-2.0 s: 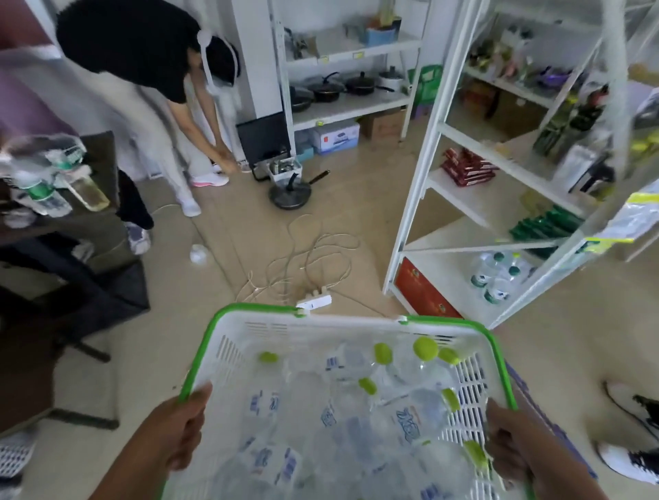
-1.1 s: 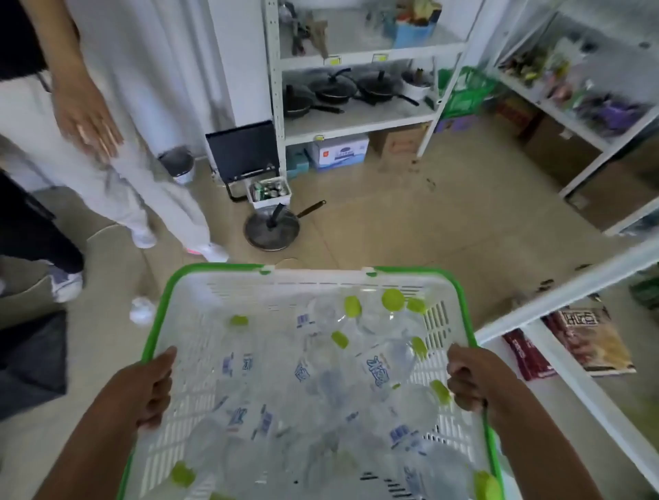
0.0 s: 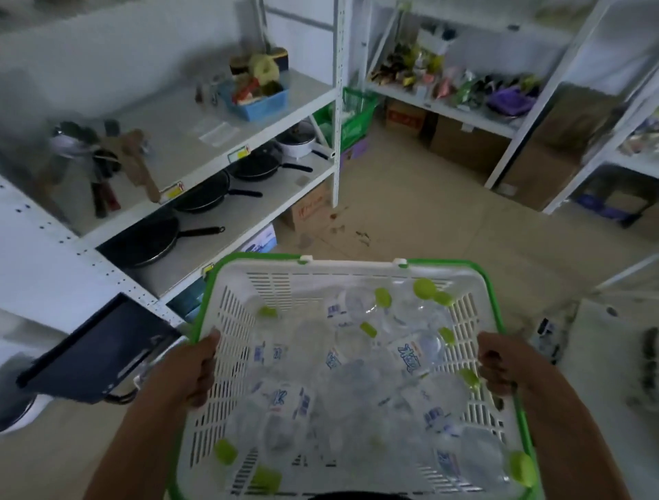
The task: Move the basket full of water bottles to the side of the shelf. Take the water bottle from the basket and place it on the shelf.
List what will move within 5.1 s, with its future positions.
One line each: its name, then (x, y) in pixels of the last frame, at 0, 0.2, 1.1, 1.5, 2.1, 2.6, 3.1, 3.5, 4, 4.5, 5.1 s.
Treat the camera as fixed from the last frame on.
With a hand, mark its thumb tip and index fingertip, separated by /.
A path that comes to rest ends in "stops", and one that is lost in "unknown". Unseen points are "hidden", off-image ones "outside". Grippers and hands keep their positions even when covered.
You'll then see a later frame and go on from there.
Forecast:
white basket with green rim: (348, 381) (349, 268) (460, 151) (528, 142) (571, 227) (521, 343) (487, 383) stops
green-capped water bottle: (412, 307) (407, 246) (501, 221) (548, 223) (559, 317) (519, 404) (492, 427) (490, 427) (489, 426) (488, 436) (490, 423)
green-capped water bottle: (424, 412) (404, 323) (450, 231) (483, 219) (489, 281) (469, 375) (459, 406) (457, 406) (457, 405) (459, 412) (464, 416)
green-capped water bottle: (345, 307) (354, 252) (467, 200) (528, 210) (559, 298) (523, 381) (499, 409) stops
green-capped water bottle: (399, 359) (394, 295) (458, 235) (498, 235) (504, 306) (483, 390) (470, 418) stops
green-capped water bottle: (250, 418) (269, 321) hidden hidden hidden (484, 316) (475, 342) (469, 358) stops
green-capped water bottle: (288, 404) (302, 313) (410, 176) (468, 175) (511, 237) (486, 330) (471, 371) stops
green-capped water bottle: (268, 350) (289, 281) (422, 170) (490, 177) (541, 251) (508, 336) (486, 371) stops
left hand: (217, 333)/(199, 359) (255, 249)/(239, 262) unknown
right hand: (476, 344)/(501, 359) (452, 291)/(465, 296) (507, 247)/(516, 240) (522, 270)/(529, 259) (502, 343)/(513, 336) (481, 425)/(486, 422) (474, 450)/(472, 447) (473, 452)/(470, 449) (467, 434)/(463, 455) (465, 404)/(447, 423) (466, 405)/(459, 419)

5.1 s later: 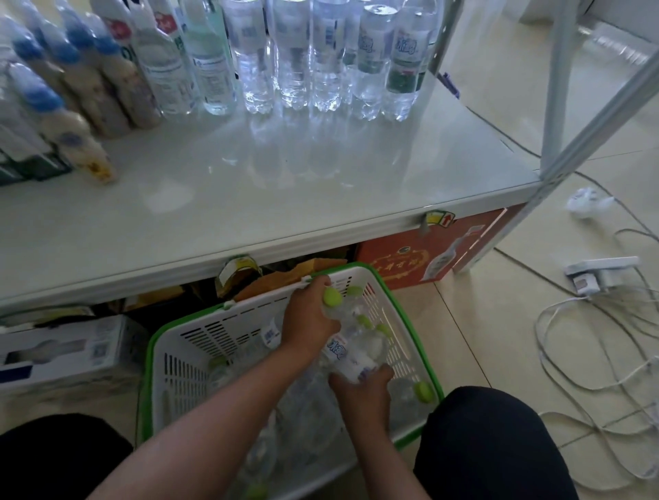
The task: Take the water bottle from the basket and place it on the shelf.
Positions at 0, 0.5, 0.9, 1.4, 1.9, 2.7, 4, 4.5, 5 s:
green-capped water bottle: (324, 325) (284, 277) (68, 86) (81, 129) (94, 128) (103, 130) stops
green-capped water bottle: (355, 366) (339, 328) (227, 140) (167, 119) (160, 122) (164, 119) stops
green-capped water bottle: (274, 332) (274, 332) (274, 332) (274, 332) (274, 332) (274, 332) (292, 331) (301, 334) (314, 280)
green-capped water bottle: (335, 354) (335, 354) (335, 354) (335, 354) (335, 354) (335, 354) (333, 362) (339, 354) (340, 317)
left hand: (341, 323)/(332, 283) (306, 271)/(268, 200) (107, 40)/outside (100, 99)/(37, 49) (107, 107)/(54, 46) (113, 140)/(10, 97) (289, 340)/(277, 328) (301, 344)/(294, 312) (325, 294)/(308, 257)
right hand: (333, 378)/(367, 369) (313, 341)/(346, 314) (193, 176)/(252, 128) (146, 150)/(180, 100) (146, 158)/(176, 105) (336, 365)/(347, 381) (310, 347)/(319, 359) (312, 341)/(326, 348) (316, 335)/(341, 314)

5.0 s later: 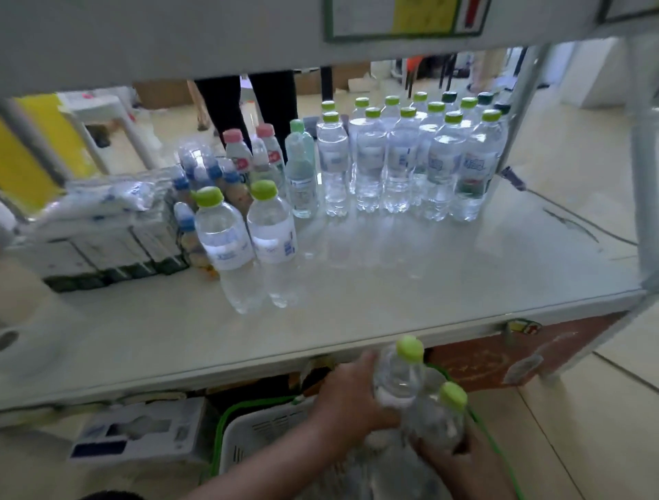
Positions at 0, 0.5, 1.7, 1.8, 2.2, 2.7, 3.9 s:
green-capped water bottle: (393, 392) (340, 253) (328, 241) stops
green-capped water bottle: (422, 438) (401, 248) (370, 234) stops
green-capped water bottle: (427, 423) (427, 423) (427, 423) (427, 423) (427, 423) (427, 437) (433, 431)
left hand: (408, 412)/(388, 366) (363, 265)/(325, 236) (340, 251)/(303, 223) (339, 249)/(302, 218) (333, 266)/(298, 236) (369, 393)/(381, 373) (400, 494)/(395, 468)
right hand: (401, 463)/(424, 436) (380, 254)/(401, 244) (359, 232)/(366, 214) (361, 234)/(368, 215) (380, 262)/(406, 242) (417, 465)/(434, 471) (419, 461)/(426, 432)

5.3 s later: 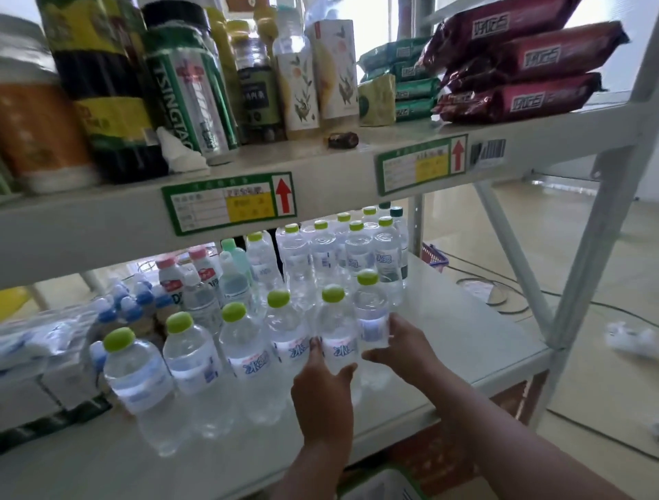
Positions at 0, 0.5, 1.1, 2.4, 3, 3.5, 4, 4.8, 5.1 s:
green-capped water bottle: (338, 345) (338, 336) (334, 321) (343, 328) stops
green-capped water bottle: (373, 328) (375, 325) (372, 321) (387, 314) stops
green-capped water bottle: hidden hidden hidden outside outside outside outside outside (90, 460)
green-capped water bottle: hidden hidden hidden outside outside outside outside outside (172, 435)
left hand: (359, 368)/(314, 336) (348, 355)/(308, 320) (347, 369)/(326, 338) outside outside outside outside outside/(28, 474) (106, 477)/(77, 424)
right hand: (363, 359)/(377, 330) (366, 358)/(374, 318) (366, 356)/(371, 314) outside outside outside outside outside/(163, 478) (139, 445)/(189, 390)

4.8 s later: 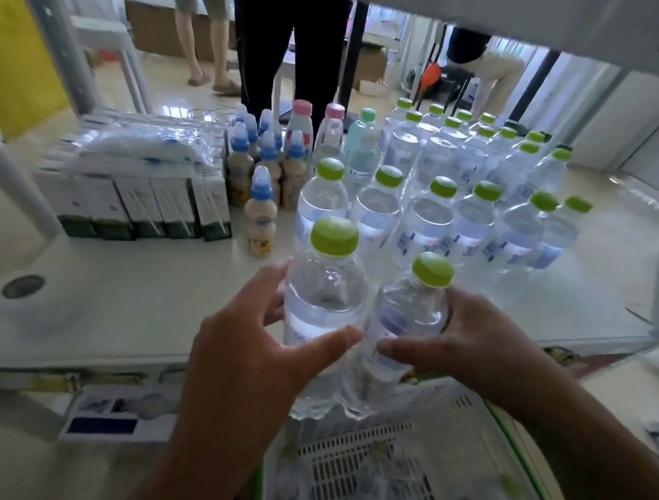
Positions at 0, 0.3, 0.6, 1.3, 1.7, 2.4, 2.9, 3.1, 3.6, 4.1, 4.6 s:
green-capped water bottle: (322, 318) (312, 274) (316, 258) (322, 248) (323, 247) (324, 249) (319, 256) stops
green-capped water bottle: (396, 335) (399, 281) (385, 268) (375, 252) (375, 250) (376, 251) (372, 259) stops
green-capped water bottle: hidden hidden hidden outside outside outside outside outside outside (366, 493) (606, 455)
green-capped water bottle: (401, 488) (401, 488) (401, 488) (401, 488) (401, 488) (401, 488) (401, 488) (401, 488) outside (366, 498) (537, 438)
left hand: (374, 354)/(323, 264) (351, 295)/(312, 236) (358, 273)/(317, 230) (357, 261)/(324, 223) (362, 265)/(324, 228) (362, 267)/(320, 229) (352, 394)/(331, 370) outside/(326, 491) outside/(292, 498) outside/(298, 489) (469, 454)/(410, 381)
right hand: (383, 357)/(389, 315) (378, 278)/(411, 245) (367, 264)/(406, 224) (367, 255)/(395, 222) (370, 254)/(399, 229) (380, 260)/(394, 242) (419, 321)/(423, 327) (415, 414)/(418, 421) outside outside (494, 480)/(460, 425)

